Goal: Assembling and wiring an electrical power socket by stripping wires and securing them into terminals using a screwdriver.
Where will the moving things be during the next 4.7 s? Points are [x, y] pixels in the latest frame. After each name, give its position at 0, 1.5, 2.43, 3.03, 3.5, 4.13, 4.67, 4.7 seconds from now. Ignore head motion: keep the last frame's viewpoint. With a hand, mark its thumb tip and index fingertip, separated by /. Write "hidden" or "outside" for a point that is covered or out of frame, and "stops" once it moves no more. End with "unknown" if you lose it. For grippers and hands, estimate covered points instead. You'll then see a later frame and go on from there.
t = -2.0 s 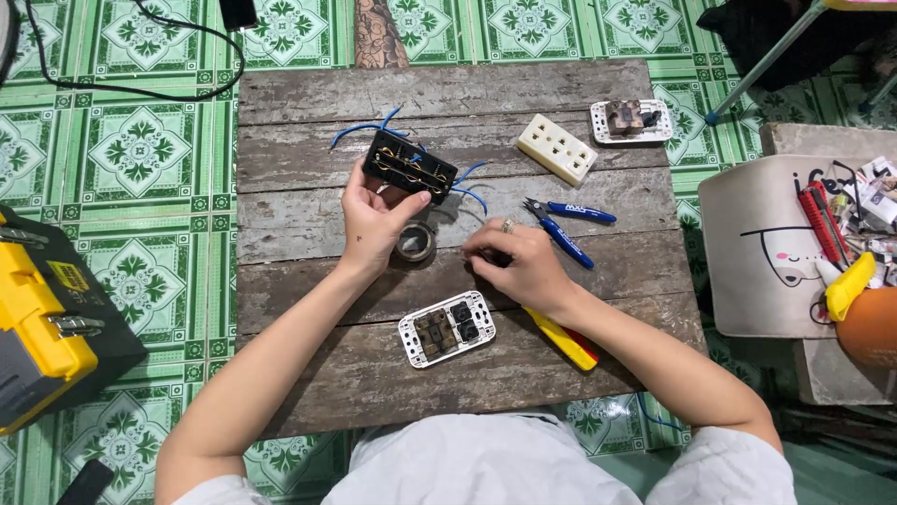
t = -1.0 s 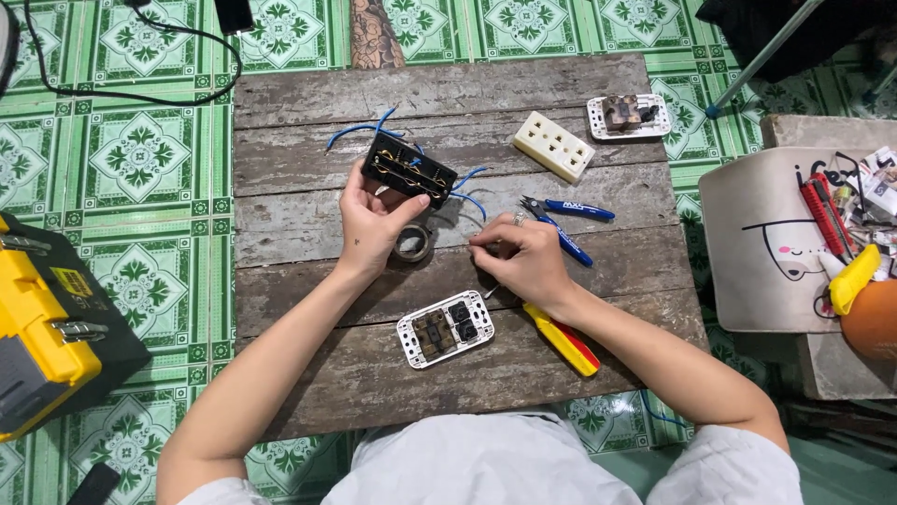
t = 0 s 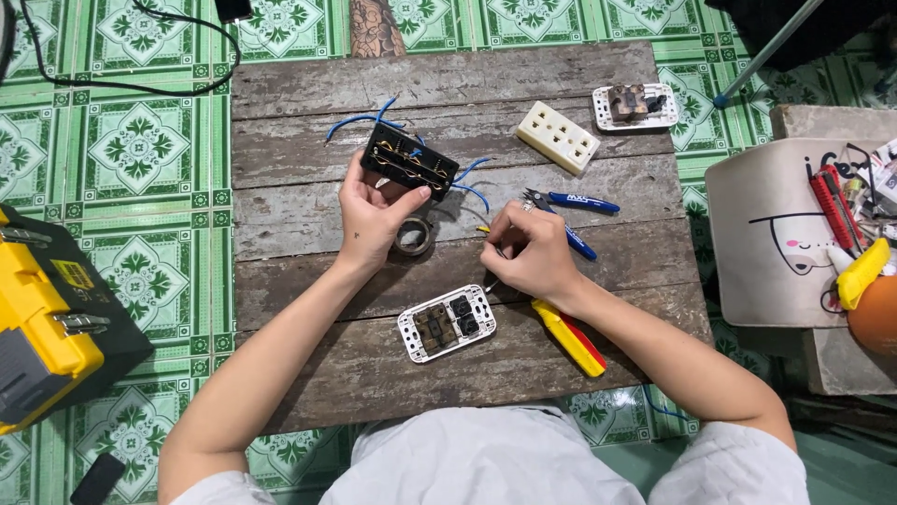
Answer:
black socket base with brass contacts and blue wires: [411, 160] [410, 173] [435, 175] [404, 164] [439, 223] [474, 254] stops
cream three-outlet socket cover: [558, 137] [558, 137] [537, 164] [560, 220] [533, 220] [502, 263] [493, 265] [493, 265]
left hand: [429, 191]/[394, 156] [427, 184]/[385, 143] [446, 203]/[411, 148] [414, 186]/[387, 138] [427, 208]/[439, 163] [473, 256]/[478, 192] [467, 252]/[474, 192] [466, 251]/[473, 191]
right hand: [486, 241]/[492, 242] [508, 206]/[506, 196] [534, 200]/[568, 173] [524, 213]/[559, 175] [508, 229]/[530, 194] [512, 255]/[486, 264] [507, 253]/[476, 269] [506, 252]/[474, 269]

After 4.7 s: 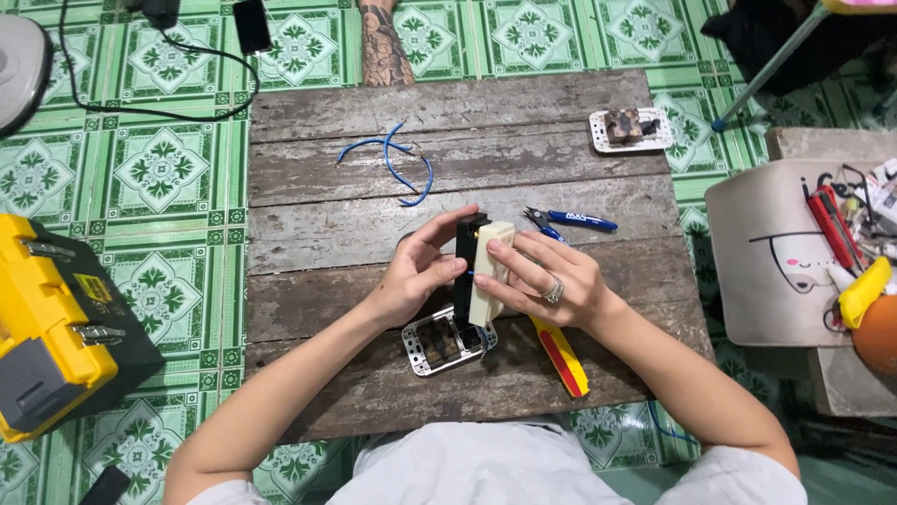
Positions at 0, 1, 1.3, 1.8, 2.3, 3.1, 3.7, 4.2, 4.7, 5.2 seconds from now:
black socket base with brass contacts and blue wires: [467, 268] [453, 241] [457, 242] [457, 240] [455, 241] [458, 259] [452, 258] [451, 254] [454, 247] [453, 239]
cream three-outlet socket cover: [491, 274] [467, 263] [466, 272] [463, 271] [461, 272] [463, 293] [460, 290] [459, 289] [459, 283] [459, 278]
left hand: [465, 262]/[473, 206] [444, 252]/[474, 202] [441, 255]/[475, 208] [440, 259]/[477, 212] [441, 244]/[478, 207] [436, 265]/[475, 238] [431, 264]/[472, 239] [430, 258]/[472, 236] [432, 252]/[476, 229] [432, 244]/[474, 225]
right hand: [503, 263]/[472, 278] [474, 306]/[471, 264] [470, 307]/[482, 264] [467, 306]/[482, 248] [465, 306]/[482, 247] [467, 308]/[479, 284] [466, 310]/[477, 278] [465, 315]/[476, 272] [469, 308]/[477, 266] [466, 308]/[474, 258]

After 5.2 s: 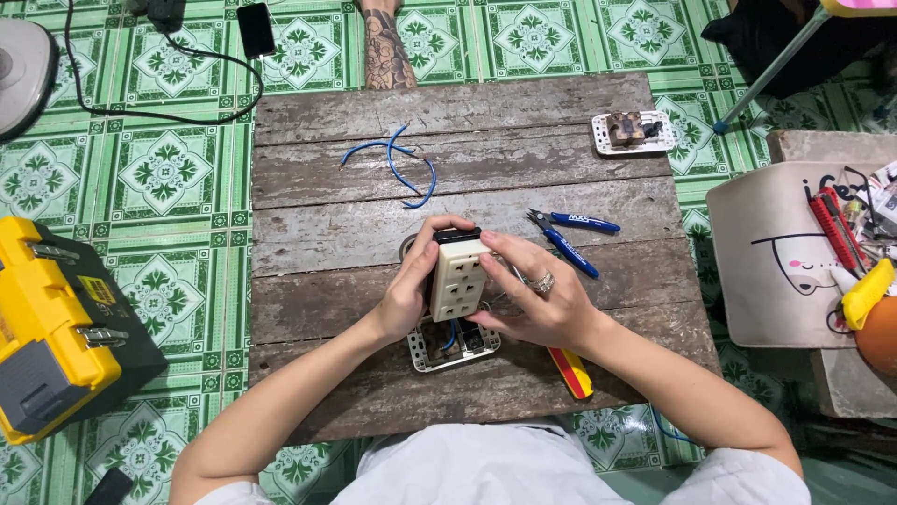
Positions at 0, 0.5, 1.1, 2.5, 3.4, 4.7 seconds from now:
black socket base with brass contacts and blue wires: [454, 240] [456, 237] [456, 237] [455, 239] [462, 256] [470, 293]
cream three-outlet socket cover: [460, 279] [459, 278] [459, 279] [459, 279] [474, 300] [512, 222]
left hand: [433, 245]/[475, 226] [435, 243]/[477, 223] [436, 243]/[476, 223] [436, 242]/[479, 224] [444, 254]/[495, 241] [491, 292]/[492, 245]
right hand: [467, 309]/[476, 259] [465, 312]/[476, 254] [467, 311]/[477, 252] [465, 313]/[478, 253] [473, 339]/[488, 295] [500, 283]/[502, 276]

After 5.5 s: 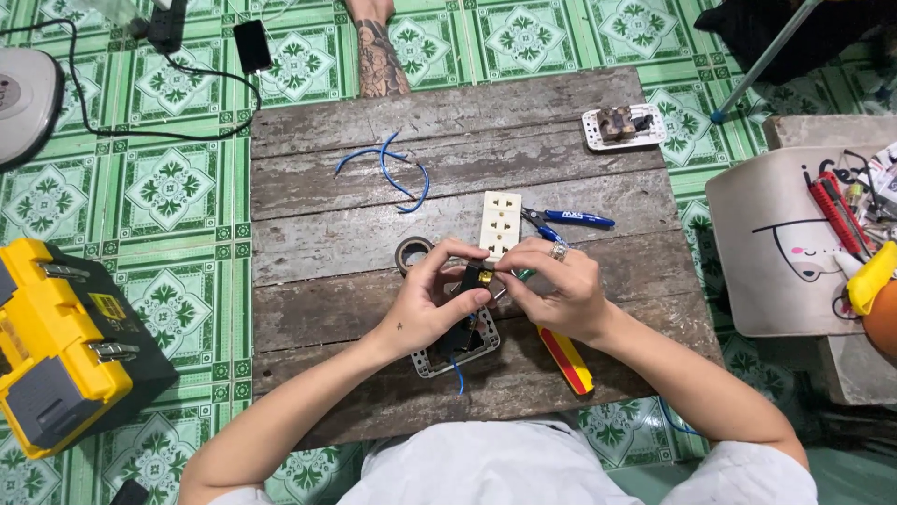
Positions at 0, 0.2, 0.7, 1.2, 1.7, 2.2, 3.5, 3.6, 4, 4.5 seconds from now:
black socket base with brass contacts and blue wires: [465, 300] [465, 298] [468, 299] [472, 303] [430, 255] [425, 238] [447, 251] stops
cream three-outlet socket cover: [500, 223] [500, 223] [500, 223] [500, 223] [498, 225] [487, 241] [464, 276] stops
left hand: [487, 289]/[486, 253] [489, 288]/[488, 251] [488, 287]/[489, 253] [496, 293]/[493, 254] [412, 213]/[438, 199] [400, 208]/[431, 183] [436, 246]/[475, 208] [437, 249]/[476, 211] [439, 249]/[473, 211] [435, 252]/[472, 217]
right hand: [500, 268]/[500, 271] [502, 267]/[499, 266] [503, 269]/[503, 268] [504, 270]/[508, 274] [490, 254]/[497, 190] [475, 281]/[504, 200] [459, 316]/[476, 263] [455, 316]/[472, 264] [459, 312]/[477, 253] [458, 315]/[479, 256]

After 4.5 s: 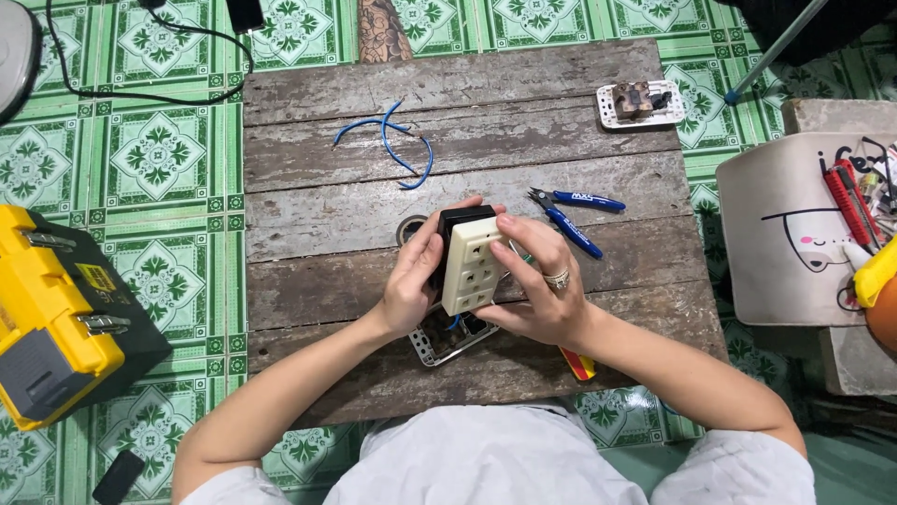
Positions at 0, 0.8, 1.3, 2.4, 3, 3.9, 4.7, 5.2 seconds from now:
black socket base with brass contacts and blue wires: [451, 240] [453, 235] [453, 235] [416, 249] [436, 254] [437, 245] stops
cream three-outlet socket cover: [472, 267] [471, 266] [470, 266] [488, 254] [476, 262] [457, 277] stops
left hand: [440, 238]/[481, 202] [441, 241]/[479, 200] [440, 242]/[478, 199] [401, 202]/[423, 191] [412, 214]/[451, 196] [413, 221]/[473, 213] [417, 224]/[473, 225] [421, 223]/[473, 229]
right hand: [462, 304]/[487, 243] [464, 306]/[477, 247] [462, 303]/[477, 247] [475, 295]/[502, 230] [463, 302]/[491, 225] [450, 320]/[461, 255] stops

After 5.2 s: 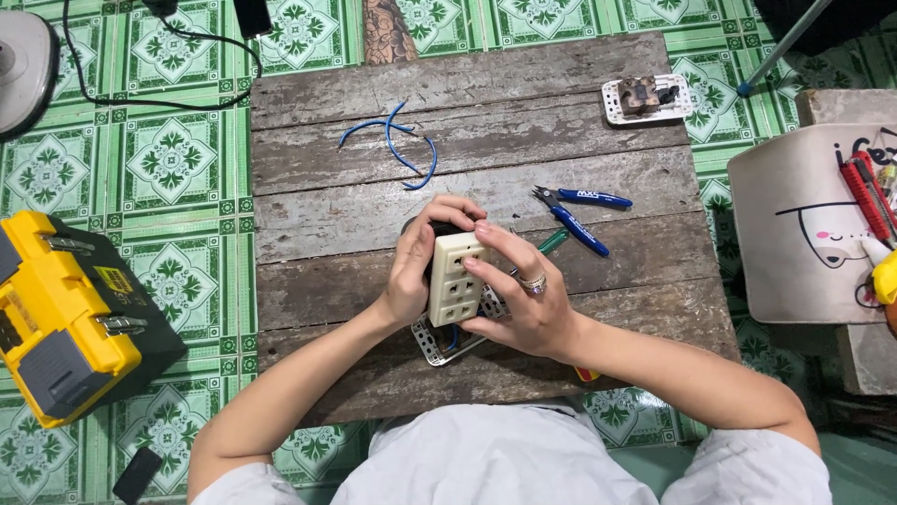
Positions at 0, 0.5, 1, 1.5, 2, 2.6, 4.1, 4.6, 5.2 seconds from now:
black socket base with brass contacts and blue wires: [439, 245] [435, 249] [434, 245] [439, 251] [433, 255] [429, 251] [429, 241] [437, 233] [415, 187]
cream three-outlet socket cover: [457, 278] [473, 279] [502, 230] [491, 243] [473, 273] [453, 280] [451, 279] [453, 275] [428, 232]
left hand: [422, 223]/[475, 228] [426, 217]/[442, 193] [424, 208]/[429, 203] [436, 216]/[445, 214] [445, 229]/[451, 227] [400, 236]/[458, 229] [423, 246]/[457, 236] [437, 246]/[461, 217] [431, 210]/[418, 170]
right hand: [454, 323]/[459, 259] [458, 319]/[491, 255] [482, 267]/[523, 199] [478, 284]/[510, 221] [464, 311]/[484, 256] [450, 321]/[461, 266] [444, 314]/[462, 246] [449, 311]/[461, 242] [487, 249]/[481, 215]

